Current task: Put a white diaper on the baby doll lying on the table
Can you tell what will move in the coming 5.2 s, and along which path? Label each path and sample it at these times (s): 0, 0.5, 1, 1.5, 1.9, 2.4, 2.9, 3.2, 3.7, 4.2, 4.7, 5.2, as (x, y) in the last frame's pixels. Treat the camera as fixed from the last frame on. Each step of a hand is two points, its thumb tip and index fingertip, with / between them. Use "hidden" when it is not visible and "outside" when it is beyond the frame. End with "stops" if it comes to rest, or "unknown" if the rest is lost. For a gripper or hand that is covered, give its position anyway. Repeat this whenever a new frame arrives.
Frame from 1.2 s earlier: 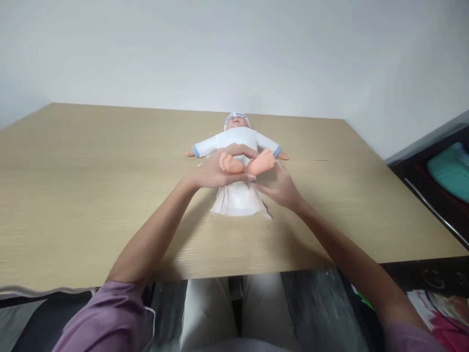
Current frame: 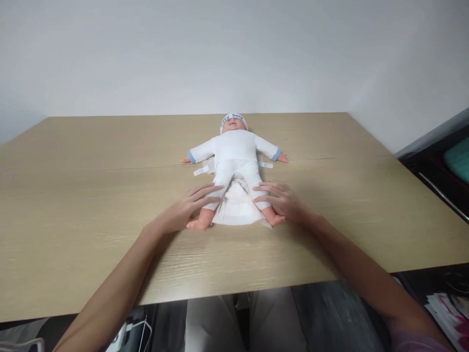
baby doll in white outfit: (236, 162) (236, 162) (236, 162) (236, 162) (241, 185) (242, 193) stops
white disposable diaper: (236, 198) (236, 198) (241, 188) (234, 164) (240, 189) (244, 192) (243, 192) (243, 194) (243, 196) (241, 197) (242, 200) (242, 201)
left hand: (204, 215)/(223, 203) (217, 215)/(225, 205) (221, 190)/(223, 187) (224, 143)/(224, 148) (222, 171)/(226, 173) (226, 172)/(229, 169) (269, 186)/(258, 173) (269, 189)/(259, 173) (258, 192)/(255, 167) (210, 189)/(204, 187) (210, 194)/(199, 202) (231, 176)/(224, 188)
right hand: (269, 200)/(255, 204) (253, 225)/(247, 194) (260, 184)/(257, 189) (249, 143)/(246, 152) (252, 164)/(250, 171) (276, 186)/(279, 183) (274, 189)/(283, 189) (279, 181)/(284, 190) (259, 186)/(256, 181) (265, 190)/(258, 181) (221, 189)/(230, 186) (219, 189)/(230, 186)

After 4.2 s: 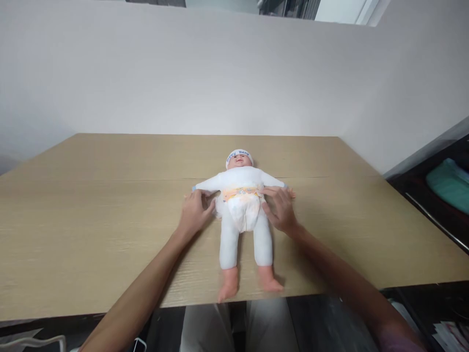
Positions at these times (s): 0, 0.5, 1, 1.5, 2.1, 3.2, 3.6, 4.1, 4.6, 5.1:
baby doll in white outfit: (243, 205) (243, 205) (243, 205) (243, 205) (243, 205) (241, 189) stops
white disposable diaper: (242, 208) (241, 212) (242, 212) (242, 211) (244, 211) (241, 195) stops
left hand: (214, 201)/(209, 199) (214, 205)/(204, 212) (234, 189)/(228, 199) (228, 191)/(226, 188) (241, 243)/(239, 250) (236, 214)/(233, 215) (237, 215)/(235, 216) (236, 211)/(224, 205) (236, 213)/(230, 207) (234, 205)/(229, 209)
right hand: (263, 202)/(258, 194) (224, 200)/(232, 198) (223, 200)/(232, 198) (232, 193)/(239, 194) (248, 248)/(260, 244) (246, 221)/(244, 214) (245, 218)/(246, 216) (251, 212)/(257, 207) (249, 215)/(253, 213) (252, 207)/(253, 209)

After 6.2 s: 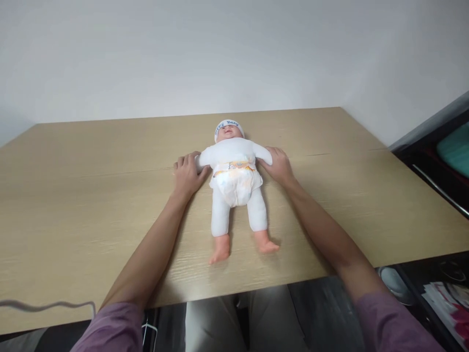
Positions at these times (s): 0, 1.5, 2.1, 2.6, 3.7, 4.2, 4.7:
baby doll in white outfit: (234, 176) outside outside outside outside outside outside
white disposable diaper: (236, 183) outside outside outside hidden (266, 282) (271, 285)
left hand: (207, 167)/(200, 156) outside outside outside outside outside outside
right hand: (259, 158)/(262, 150) outside (306, 346)/(299, 335) outside unknown

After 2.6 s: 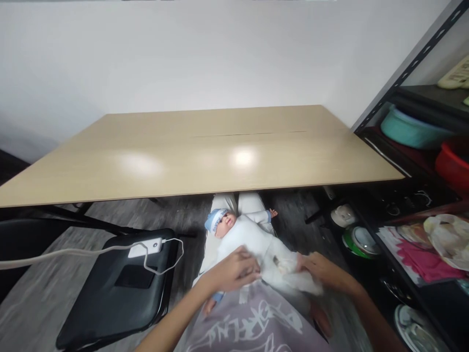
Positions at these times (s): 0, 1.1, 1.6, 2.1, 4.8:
baby doll in white outfit: (258, 251) (248, 250) (249, 259) stops
white disposable diaper: (287, 267) hidden (254, 211) (258, 214) (251, 208)
left hand: (261, 277)/(258, 278) (281, 260)/(275, 242) (278, 279)/(277, 263) (278, 284)/(279, 265) (280, 277)/(279, 258)

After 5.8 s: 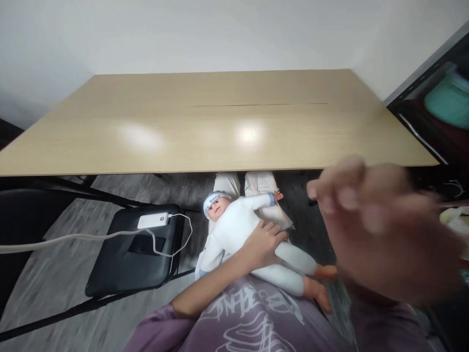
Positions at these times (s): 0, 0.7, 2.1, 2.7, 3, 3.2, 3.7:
baby doll in white outfit: (254, 238) (251, 239) (258, 179) (249, 130) (248, 115) (246, 104) (247, 104)
left hand: (281, 257)/(284, 239) (278, 259)/(281, 241) (227, 166)/(221, 158) (224, 117)/(217, 115) (225, 105)/(216, 103) (225, 99)/(215, 95) (225, 101)/(214, 91)

